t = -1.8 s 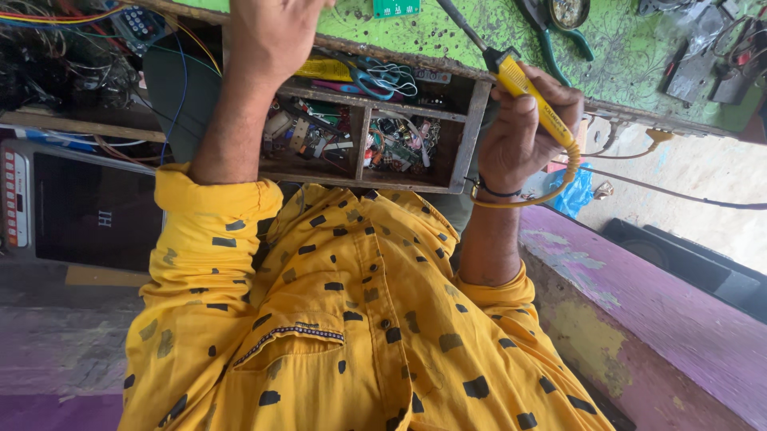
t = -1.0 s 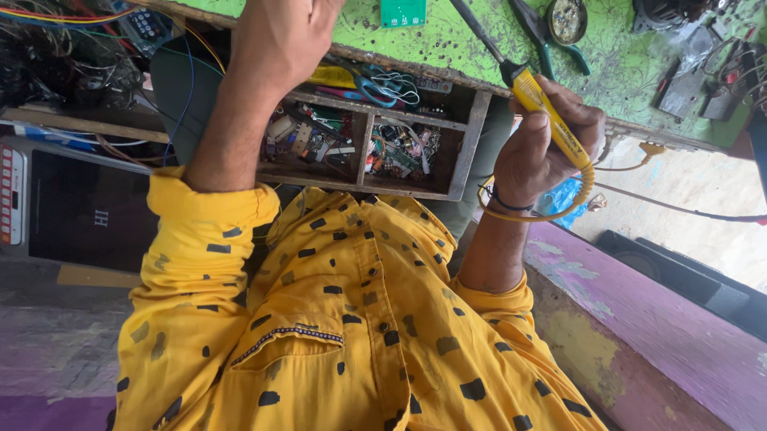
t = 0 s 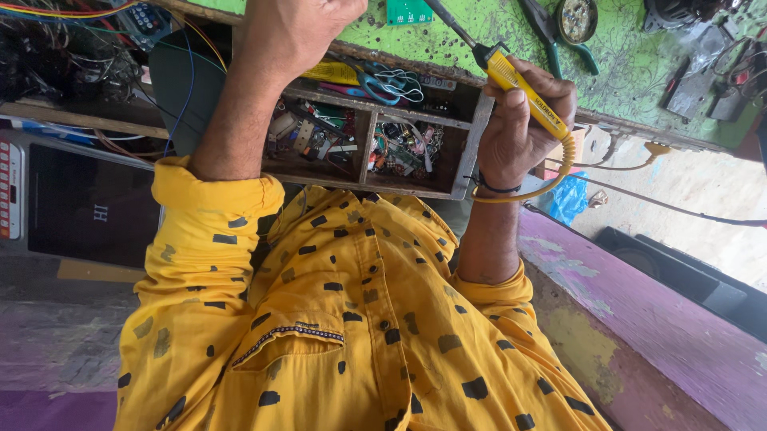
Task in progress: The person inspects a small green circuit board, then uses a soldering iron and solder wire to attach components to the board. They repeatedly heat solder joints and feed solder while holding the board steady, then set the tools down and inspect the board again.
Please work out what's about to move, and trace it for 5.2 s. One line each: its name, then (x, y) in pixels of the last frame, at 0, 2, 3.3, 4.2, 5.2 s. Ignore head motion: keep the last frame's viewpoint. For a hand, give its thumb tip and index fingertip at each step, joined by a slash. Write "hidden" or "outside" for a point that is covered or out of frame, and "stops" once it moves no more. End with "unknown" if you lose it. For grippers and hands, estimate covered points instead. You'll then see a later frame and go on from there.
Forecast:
yellow soldering iron: (501, 71) (533, 98) (534, 73) (505, 61) (497, 70)
right hand: (519, 94)/(532, 79) (555, 119)/(561, 107) (564, 98)/(570, 75) (529, 86)/(539, 65) (515, 95)/(524, 79)

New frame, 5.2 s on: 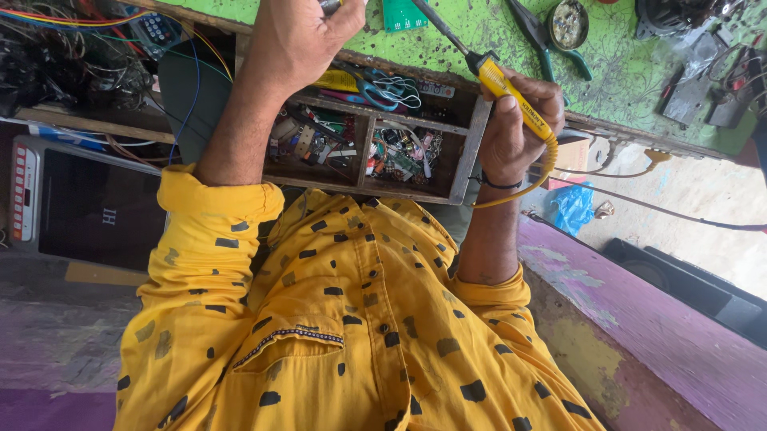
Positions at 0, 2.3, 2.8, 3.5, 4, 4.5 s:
yellow soldering iron: (493, 77) (498, 75) (498, 75) (497, 74) (511, 97) (523, 110)
left hand: (359, 3)/(355, 5) outside unknown
right hand: (510, 101)/(519, 85) (519, 98)/(527, 84) (517, 97)/(528, 85) (523, 96)/(530, 83) (534, 115)/(541, 105) (549, 133)/(552, 118)

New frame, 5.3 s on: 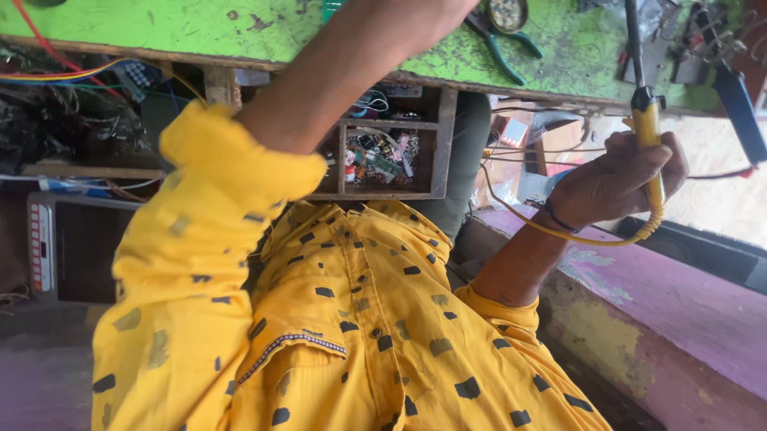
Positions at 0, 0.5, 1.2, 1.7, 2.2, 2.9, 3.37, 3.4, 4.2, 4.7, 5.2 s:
yellow soldering iron: (645, 120) (626, 148) (521, 128) (477, 86) (473, 84) (472, 83) (471, 84) (471, 84) (471, 84) (484, 83) (478, 85)
small green circuit board: (331, 10) (331, 10) (331, 10) (331, 10) (331, 10) (353, 32) (357, 33) stops
yellow spool of solder wire: hidden hidden (281, 28) (304, 29) (311, 32) (312, 31) (314, 31) (313, 31) (315, 32) (318, 39) (319, 37)
right hand: (668, 156)/(663, 139) (650, 191)/(643, 166) (551, 154)/(546, 134) (508, 106)/(507, 89) (502, 104)/(503, 86) (498, 102)/(501, 85) (498, 104)/(502, 87) (498, 105)/(503, 87) (497, 103)/(500, 87) (511, 102)/(513, 86) (506, 102)/(508, 87)

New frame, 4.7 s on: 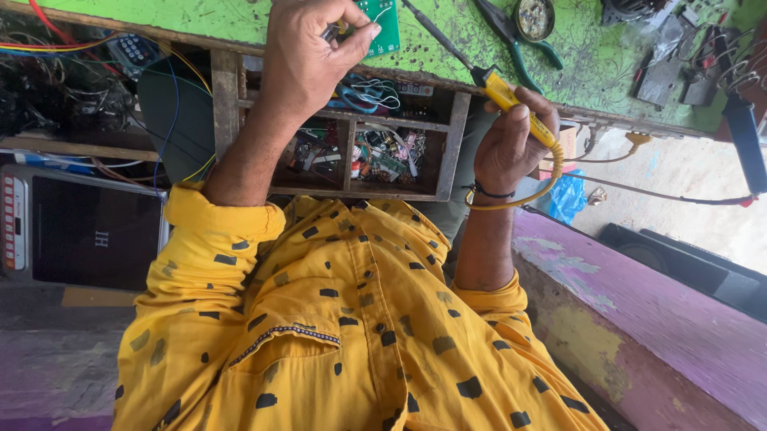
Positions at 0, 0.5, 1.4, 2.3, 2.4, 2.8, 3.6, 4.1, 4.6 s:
yellow soldering iron: (497, 89) (491, 90) (487, 94) (484, 97) (484, 96) (484, 99) (483, 99) (498, 102) (512, 130)
yellow spool of solder wire: (334, 30) (335, 28) (336, 27) (335, 27) (335, 27) (334, 27) (338, 31) (331, 34) (394, 172)
left hand: (374, 26)/(363, 32) (376, 26)/(356, 35) (373, 30)/(351, 40) (373, 29)/(353, 38) (372, 27)/(355, 34) (372, 29)/(355, 35) (375, 27)/(363, 33) (366, 24)/(356, 25) (434, 208)/(424, 189)
right hand: (524, 111)/(526, 94) (518, 110)/(521, 95) (517, 113)/(516, 99) (512, 115)/(511, 100) (511, 115)/(510, 101) (510, 119)/(510, 105) (507, 121)/(511, 105) (526, 123)/(527, 106) (432, 188)/(442, 178)

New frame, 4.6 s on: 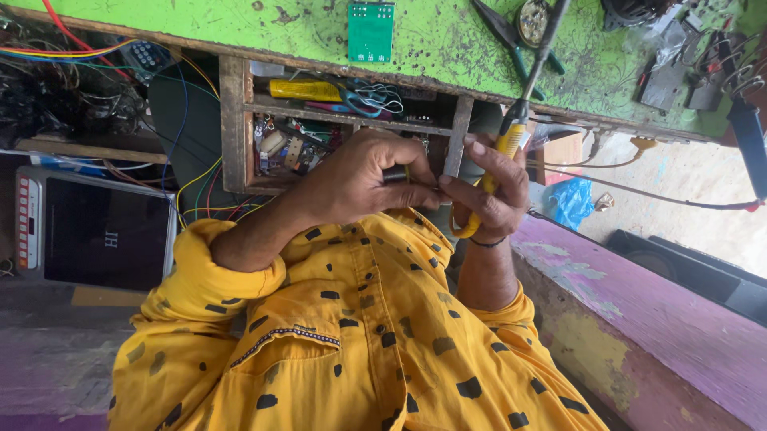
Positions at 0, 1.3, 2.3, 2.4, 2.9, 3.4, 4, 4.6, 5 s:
yellow soldering iron: (513, 134) (551, 107) (502, 83) (502, 83) (495, 89) (492, 91) (492, 91) (492, 90) (506, 130)
yellow spool of solder wire: (395, 175) (335, 22) (335, 28) (336, 28) (344, 34) (352, 37) (354, 36) (360, 103) (365, 154)
left hand: (435, 211)/(425, 193) (377, 32)/(364, 29) (373, 33)/(357, 34) (373, 33)/(355, 35) (376, 30)/(360, 33) (376, 30)/(362, 35) (377, 29)/(360, 35) (379, 30)/(364, 30) (411, 179)/(402, 172)
right hand: (434, 191)/(444, 181) (588, 123)/(589, 109) (533, 92)/(529, 83) (532, 93)/(528, 84) (523, 100)/(524, 96) (519, 101)/(522, 96) (520, 100)/(521, 97) (522, 102)/(519, 96) (482, 182)/(493, 163)

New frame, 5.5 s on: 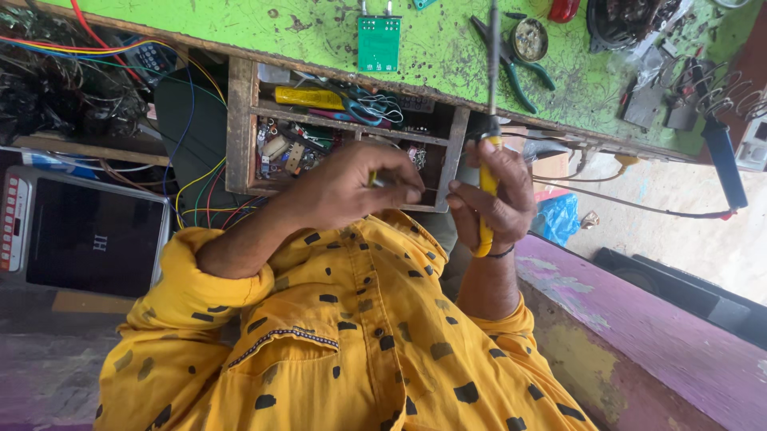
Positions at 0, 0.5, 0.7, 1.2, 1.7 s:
yellow soldering iron: (490, 144) (490, 128) (478, 124) stops
yellow spool of solder wire: (379, 178) (319, 39) (323, 39) stops
left hand: (422, 202)/(419, 196) (364, 42)/(348, 42) stops
right hand: (442, 192)/(455, 185) (495, 149)/(508, 130) (482, 147)/(492, 129) stops

